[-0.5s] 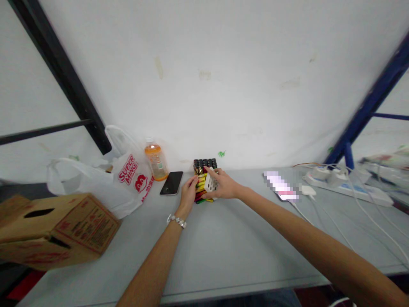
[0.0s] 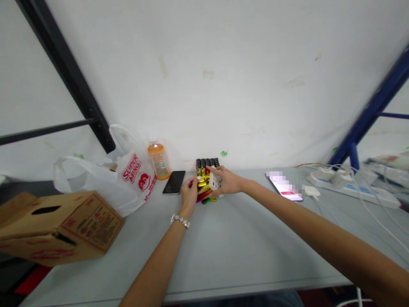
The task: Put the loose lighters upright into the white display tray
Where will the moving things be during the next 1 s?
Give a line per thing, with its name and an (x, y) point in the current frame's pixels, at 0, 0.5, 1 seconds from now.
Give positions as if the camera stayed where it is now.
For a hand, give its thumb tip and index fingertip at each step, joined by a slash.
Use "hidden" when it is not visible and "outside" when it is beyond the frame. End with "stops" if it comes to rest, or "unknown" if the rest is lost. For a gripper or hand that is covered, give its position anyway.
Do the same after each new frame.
white display tray: (215, 180) (221, 178) (232, 175)
bunch of colorful metallic lighters: (204, 187) (208, 193) (211, 197)
right hand: (210, 199)/(207, 166) (219, 198)/(211, 167) (226, 193)/(224, 164)

